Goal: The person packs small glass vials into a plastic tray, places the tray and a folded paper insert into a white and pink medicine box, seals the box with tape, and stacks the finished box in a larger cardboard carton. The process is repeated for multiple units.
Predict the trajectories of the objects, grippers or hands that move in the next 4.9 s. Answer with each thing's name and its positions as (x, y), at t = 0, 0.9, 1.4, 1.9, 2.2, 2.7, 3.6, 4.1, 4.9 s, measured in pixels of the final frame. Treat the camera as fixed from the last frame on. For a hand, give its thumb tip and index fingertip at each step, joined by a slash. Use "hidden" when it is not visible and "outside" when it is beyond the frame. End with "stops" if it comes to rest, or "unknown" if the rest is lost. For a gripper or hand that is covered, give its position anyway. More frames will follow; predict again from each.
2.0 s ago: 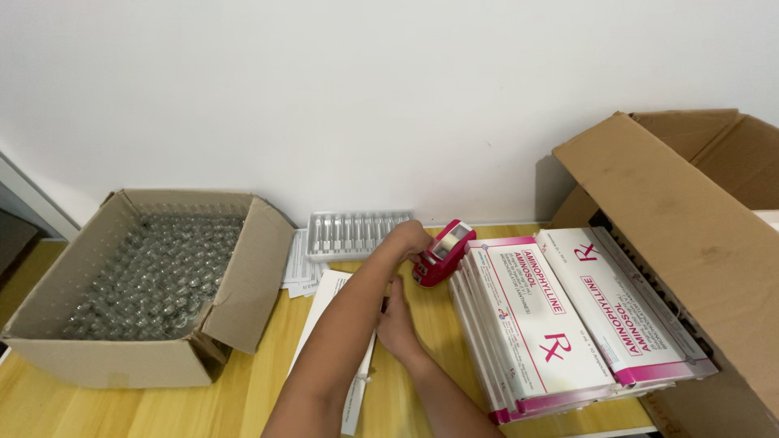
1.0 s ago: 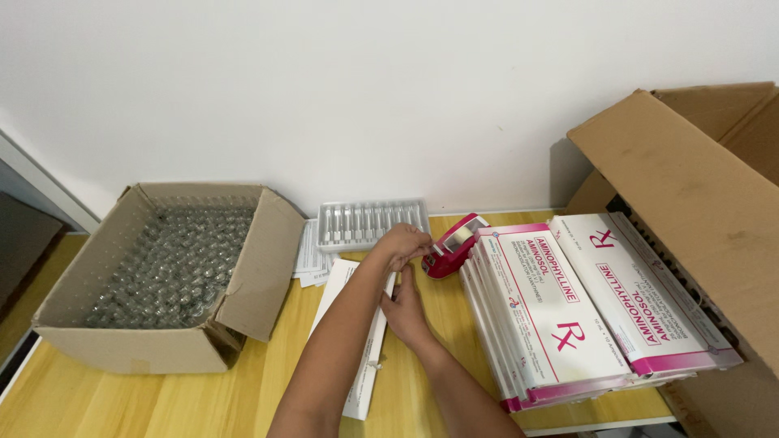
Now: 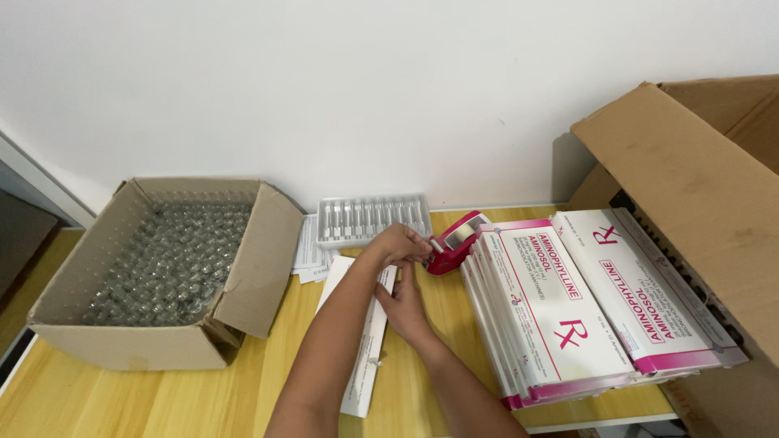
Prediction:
white and pink medicine box: (365, 336) (360, 328) (356, 323) (358, 324) (357, 325) (355, 332) (422, 252) (531, 283) (543, 294)
left hand: (430, 249)/(424, 250) (406, 217)/(401, 217) (365, 240)/(360, 235) (373, 261)/(368, 255) (373, 265)/(368, 254) (378, 278)/(369, 280) (433, 263)/(449, 263) (491, 293)/(515, 299) (497, 327)/(498, 322)
right hand: (376, 284)/(390, 261) (373, 279)/(387, 261) (379, 283)/(398, 252) (378, 290)/(399, 258) (377, 294)/(399, 260) (370, 312)/(390, 278) (437, 396)/(470, 305) (585, 373)/(577, 338) (591, 395)/(563, 356)

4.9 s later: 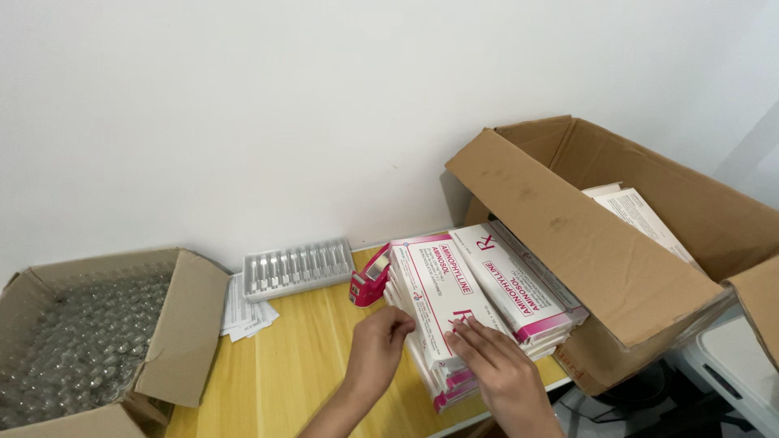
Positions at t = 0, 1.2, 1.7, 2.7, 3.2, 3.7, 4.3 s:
white and pink medicine box: (645, 226) (691, 251) (670, 232) (432, 142) (274, 338) (264, 397) (269, 392)
left hand: (406, 327)/(406, 322) (656, 197)/(651, 202) (629, 217)/(618, 217) (418, 211)/(397, 159) (253, 327)/(254, 307) (294, 353)/(288, 326) (444, 375)/(410, 313)
right hand: (479, 360)/(452, 333) (661, 212)/(654, 211) (642, 231)/(624, 228) (407, 177)/(437, 107) (310, 297)/(316, 293) (312, 371)/(312, 363) (430, 340)/(426, 327)

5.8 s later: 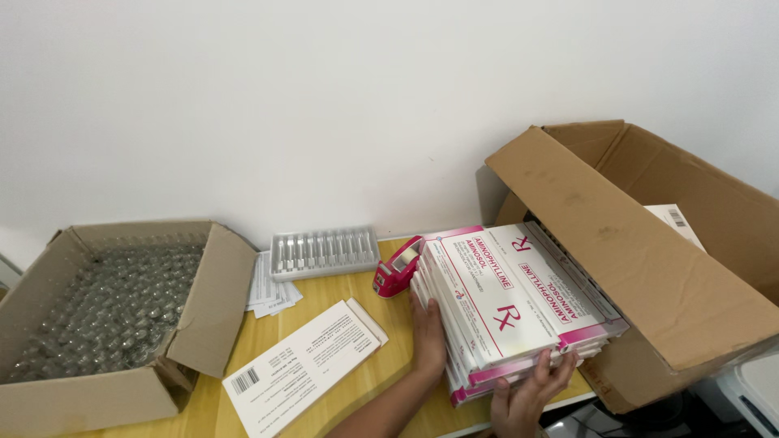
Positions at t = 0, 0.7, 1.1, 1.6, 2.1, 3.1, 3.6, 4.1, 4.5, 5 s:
white and pink medicine box: (304, 366) (278, 374) (287, 376) (287, 376) (287, 376) (288, 279) (294, 250) stops
clear plastic vial tray: (324, 251) (324, 251) (317, 257) (321, 249) (318, 252) (393, 198) (354, 251) (309, 340) (300, 334) (300, 334)
left hand: (430, 296)/(413, 285) (327, 391)/(304, 314) (324, 336)/(300, 291) (323, 318)/(304, 281) (325, 319)/(304, 280) (334, 304)/(341, 236) (279, 287)/(303, 271) (283, 378)/(295, 356) (237, 334)/(234, 312) (97, 324)/(90, 313)
right hand: (503, 379)/(549, 350) (303, 294)/(300, 286) (318, 280)/(318, 276) (321, 266)/(322, 263) (316, 263)/(317, 264) (421, 215)/(414, 218) (377, 253)/(373, 255) (378, 256)/(364, 254) (319, 289)/(315, 284) (167, 302)/(165, 288)

